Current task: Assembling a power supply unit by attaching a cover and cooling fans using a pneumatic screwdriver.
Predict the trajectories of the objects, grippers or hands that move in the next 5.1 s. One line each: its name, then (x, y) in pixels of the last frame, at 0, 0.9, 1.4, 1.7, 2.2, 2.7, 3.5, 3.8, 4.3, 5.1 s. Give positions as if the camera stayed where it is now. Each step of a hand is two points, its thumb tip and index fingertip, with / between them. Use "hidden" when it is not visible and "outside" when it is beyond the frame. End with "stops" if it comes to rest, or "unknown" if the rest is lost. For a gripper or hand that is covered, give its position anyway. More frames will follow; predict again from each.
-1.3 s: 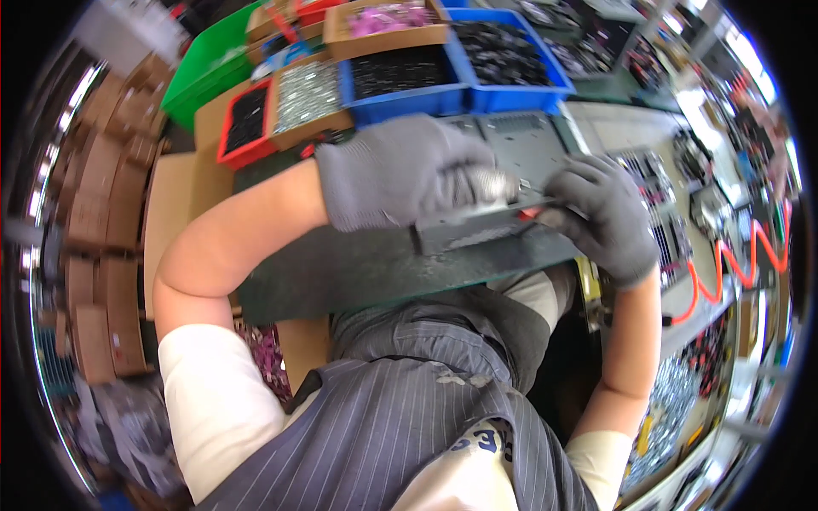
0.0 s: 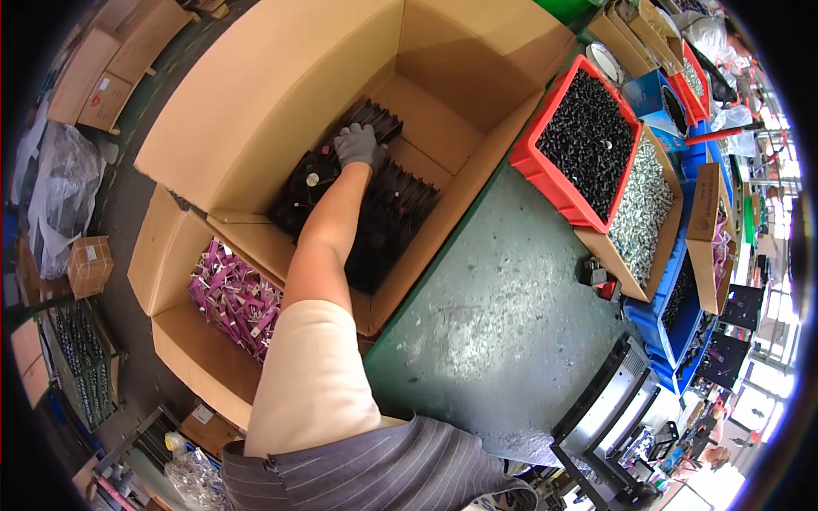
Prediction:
black cooling fan: (364, 128) (439, 50) (626, 439) (618, 436) (625, 446) stops
handful of black screws: hidden hidden hidden hidden hidden hidden (658, 272) (670, 262) (686, 253) (520, 453)
left hand: (386, 146)/(368, 131) (385, 57)/(365, 39) (625, 412)/(629, 386) (622, 397)/(627, 380) (633, 411)/(635, 394) (670, 290)/(676, 268) (656, 294)/(649, 272) (683, 268)/(679, 266) (702, 256)/(700, 261) (534, 452)/(529, 446)
right hand: (642, 475)/(656, 486) (637, 497)/(644, 494) outside outside outside/(550, 510) outside/(554, 498) (561, 508)/(560, 498) (559, 501)/(561, 490) (547, 502)/(547, 488) (529, 506)/(528, 477)

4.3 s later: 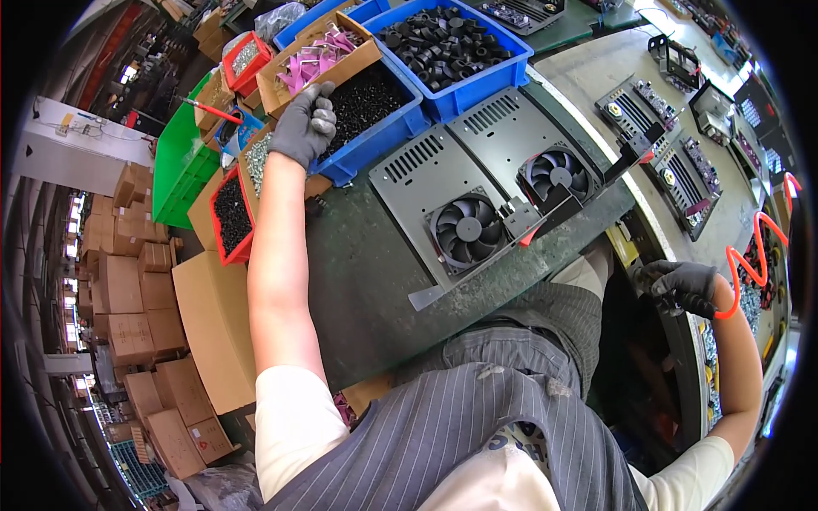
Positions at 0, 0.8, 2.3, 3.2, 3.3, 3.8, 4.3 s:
black cooling fan: (559, 178) (559, 178) (559, 178) (559, 180) (551, 179) (579, 196) (573, 204)
pneumatic screwdriver: (665, 289) (601, 310) (656, 286) (659, 259) (660, 260) (669, 265) (676, 273)
handful of black screws: (320, 112) (436, 331) hidden hidden hidden hidden hidden
left hand: (321, 90)/(335, 85) (438, 319)/(460, 314) (523, 314)/(536, 322) (539, 172)/(520, 160) (529, 174)/(510, 163) (595, 197)/(567, 199) (604, 167)/(594, 180)
right hand: (660, 293)/(648, 279) (612, 334)/(589, 309) (647, 341)/(645, 285) (669, 318)/(653, 275) (669, 317)/(654, 275) (683, 314)/(660, 277) (688, 320)/(668, 280)

